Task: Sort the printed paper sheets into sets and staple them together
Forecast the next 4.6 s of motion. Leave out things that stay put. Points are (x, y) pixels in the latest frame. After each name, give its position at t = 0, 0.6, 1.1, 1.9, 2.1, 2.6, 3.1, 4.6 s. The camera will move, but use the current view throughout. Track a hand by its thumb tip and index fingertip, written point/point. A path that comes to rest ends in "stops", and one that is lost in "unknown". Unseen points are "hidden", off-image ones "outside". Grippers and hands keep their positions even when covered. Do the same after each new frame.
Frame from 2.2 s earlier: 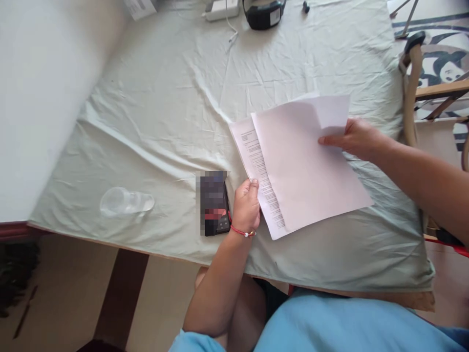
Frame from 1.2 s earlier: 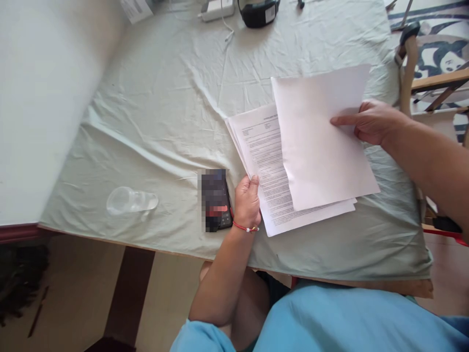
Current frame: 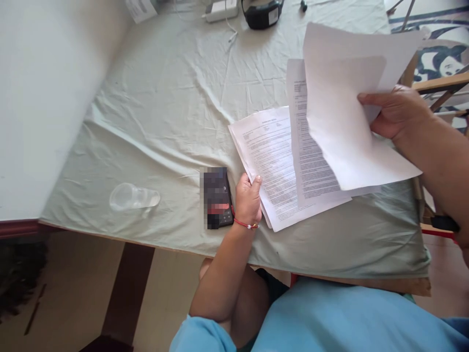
stack of printed paper sheets: (282, 168) (278, 180) (275, 180) (272, 180) (271, 179) (271, 171) (270, 173) (268, 180)
blank white paper sheet: (355, 110) (316, 145) (318, 155) (312, 145) (310, 147) (323, 137) (336, 132) (306, 155)
left hand: (264, 173)/(260, 170) (269, 173)/(260, 171) (259, 170)/(259, 173) (259, 169)/(258, 170) (263, 171)/(257, 176) (254, 171)/(245, 170) (254, 178)/(254, 171) (255, 170)/(256, 172)
right hand: (354, 103)/(360, 83) (324, 127)/(326, 118) (320, 135)/(322, 126) (322, 127)/(324, 112) (319, 129)/(321, 116) (330, 119)/(334, 113) (342, 116)/(346, 102) (318, 132)/(319, 125)

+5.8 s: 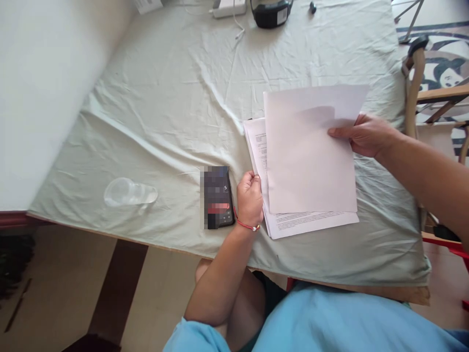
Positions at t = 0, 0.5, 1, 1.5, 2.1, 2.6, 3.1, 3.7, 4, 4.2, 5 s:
stack of printed paper sheets: (289, 196) (289, 196) (289, 196) (282, 178) (287, 178) (292, 177) (292, 177) (280, 180) (273, 184) stops
blank white paper sheet: (311, 150) (310, 149) (305, 152) (346, 146) (354, 150) (364, 149) (364, 144) (342, 145) (313, 153) (309, 158) (316, 158)
right hand: (326, 136)/(327, 123) (326, 136)/(325, 124) (326, 133)/(327, 123) (348, 114)/(345, 107) (348, 115)/(341, 107) (348, 114)/(344, 106) (351, 111)/(346, 103) (348, 113)/(346, 105) (327, 128)/(331, 119) (322, 139)/(325, 124) (325, 130)/(326, 128)

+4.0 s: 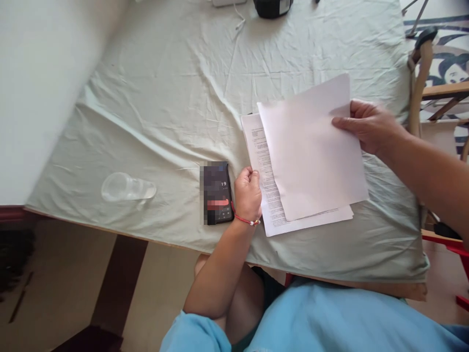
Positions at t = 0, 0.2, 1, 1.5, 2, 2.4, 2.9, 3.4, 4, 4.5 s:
stack of printed paper sheets: (273, 181) (270, 185) (270, 182) (269, 181) (284, 171) (289, 169) (290, 169) (288, 170) (274, 181) (272, 189)
blank white paper sheet: (314, 150) (310, 155) (317, 155) (323, 155) (361, 102) (376, 105) (378, 103) (373, 104) (320, 140) (314, 155)
right hand: (329, 124)/(333, 115) (323, 135)/(327, 120) (327, 126)/(327, 124) (330, 131)/(330, 125) (367, 103)/(368, 91) (365, 105)/(359, 97) (364, 103)/(358, 94) (363, 103)/(359, 94) (333, 126)/(335, 118) (322, 137)/(323, 130)

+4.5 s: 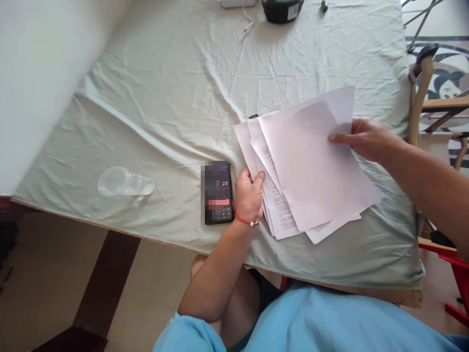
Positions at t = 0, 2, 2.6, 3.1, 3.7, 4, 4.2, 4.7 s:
stack of printed paper sheets: (274, 191) (272, 180) (294, 171) (296, 172) (274, 185) (270, 184) stops
blank white paper sheet: (317, 158) (331, 139) (392, 102) (401, 95) (324, 143) (320, 145) stops
left hand: (265, 169)/(261, 166) (256, 165)/(250, 168) (255, 171)/(248, 165) (258, 170)/(257, 170) (260, 170)/(255, 162) (260, 170)/(261, 166) (258, 168)/(262, 166) (261, 164)/(263, 170)
right hand: (326, 141)/(326, 134) (344, 125)/(348, 117) (371, 106)/(369, 95) (376, 103)/(374, 92) (337, 131)/(340, 125) (331, 135)/(333, 128) (331, 133)/(333, 126) (329, 132)/(333, 127)

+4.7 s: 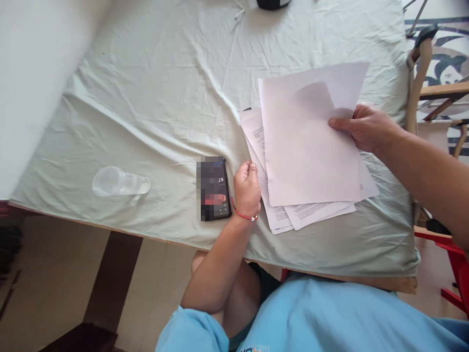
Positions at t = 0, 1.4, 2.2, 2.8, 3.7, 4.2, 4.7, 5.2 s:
stack of printed paper sheets: (264, 179) (290, 202) (288, 201) (290, 205) (285, 183) (291, 168) (289, 172) (294, 174)
blank white paper sheet: (312, 137) (303, 137) (307, 145) (308, 145) (319, 131) (364, 114) (360, 116) (302, 159)
right hand: (324, 124)/(328, 119) (323, 129)/(321, 117) (325, 134)/(323, 122) (327, 132)/(325, 120) (340, 119)/(339, 108) (374, 88)/(382, 93) (369, 89)/(372, 83) (321, 131)/(320, 123)

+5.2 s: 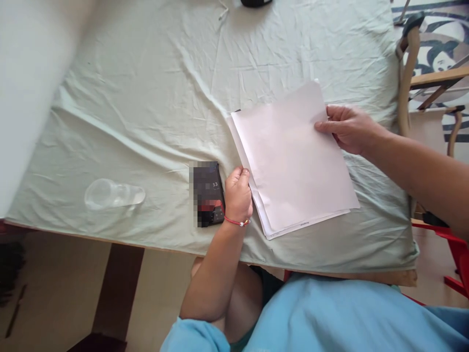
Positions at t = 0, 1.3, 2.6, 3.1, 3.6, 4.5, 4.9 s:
stack of printed paper sheets: (287, 174) (292, 167) (316, 210) (321, 214) (325, 216) stops
blank white paper sheet: (295, 158) (292, 165) (316, 210) (321, 214) (325, 216) stops
left hand: (252, 167)/(254, 167) (258, 166)/(257, 170) (279, 174)/(285, 172) (280, 174)/(290, 176) (280, 174)/(288, 190) (279, 175)/(284, 173) (281, 176)/(288, 178)
right hand: (311, 129)/(311, 121) (310, 119)/(314, 104) (307, 141)/(302, 148) (304, 150)/(295, 153) (306, 149)/(299, 156) (304, 150)/(300, 158) (301, 156)/(286, 153)

